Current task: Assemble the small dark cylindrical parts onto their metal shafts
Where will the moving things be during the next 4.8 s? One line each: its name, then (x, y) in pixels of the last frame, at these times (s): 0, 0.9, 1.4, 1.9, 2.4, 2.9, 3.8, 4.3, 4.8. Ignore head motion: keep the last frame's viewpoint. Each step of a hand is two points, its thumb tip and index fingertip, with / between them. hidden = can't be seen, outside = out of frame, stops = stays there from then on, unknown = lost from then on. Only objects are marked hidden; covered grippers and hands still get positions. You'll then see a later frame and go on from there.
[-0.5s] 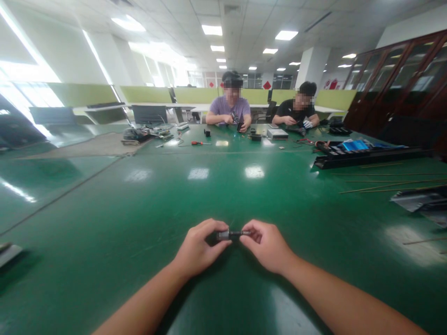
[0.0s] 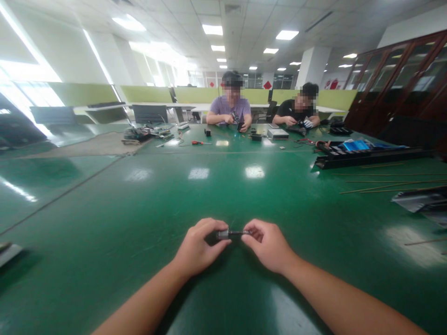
dark cylindrical part with metal shaft: (226, 234) (224, 234) (224, 233) (224, 233) (224, 232) (208, 212) hidden hidden hidden
left hand: (227, 239)/(227, 231) (225, 238)/(225, 229) (225, 238)/(224, 229) (225, 238)/(224, 229) (225, 238)/(223, 229) (211, 215)/(202, 220) unknown
right hand: (244, 237)/(243, 236) (245, 236)/(243, 235) (245, 236)/(244, 235) (246, 235)/(244, 235) (245, 235)/(244, 236) (253, 218)/(251, 235) (246, 222)/(245, 239) (243, 225)/(244, 241) (230, 254)/(229, 247)

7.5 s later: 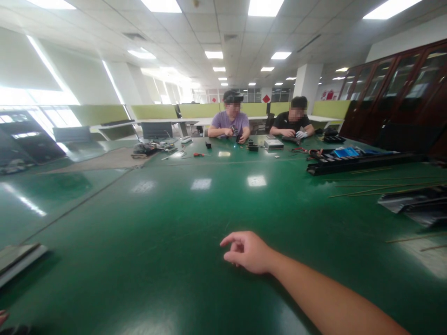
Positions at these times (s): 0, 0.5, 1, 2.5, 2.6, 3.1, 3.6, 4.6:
right hand: (226, 260)/(220, 249) (225, 260)/(220, 249) (228, 253)/(223, 242) (236, 245)/(232, 241) (236, 244)/(231, 241) (236, 246)/(232, 244) stops

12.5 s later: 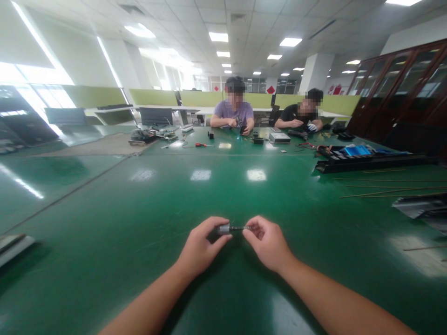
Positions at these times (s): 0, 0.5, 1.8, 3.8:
dark cylindrical part with metal shaft: (227, 229) (226, 227) (216, 219) hidden
left hand: (229, 234)/(229, 224) (228, 234)/(228, 224) (222, 225)/(218, 218) (156, 274)/(151, 251)
right hand: (246, 231)/(245, 231) (247, 230)/(246, 230) (244, 230)/(243, 230) (234, 242)/(226, 235)

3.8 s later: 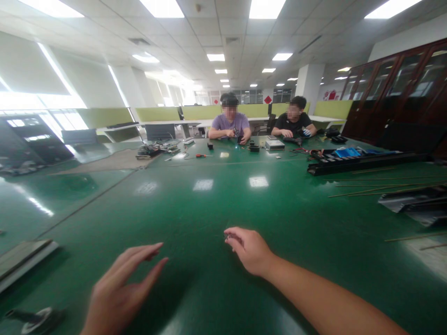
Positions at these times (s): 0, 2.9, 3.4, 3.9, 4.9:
dark cylindrical part with metal shaft: (34, 321) hidden hidden hidden (222, 229)
right hand: (229, 241)/(223, 235) (232, 233)/(229, 240) (231, 235)/(229, 242) (231, 237)/(228, 239) (238, 243)/(234, 224)

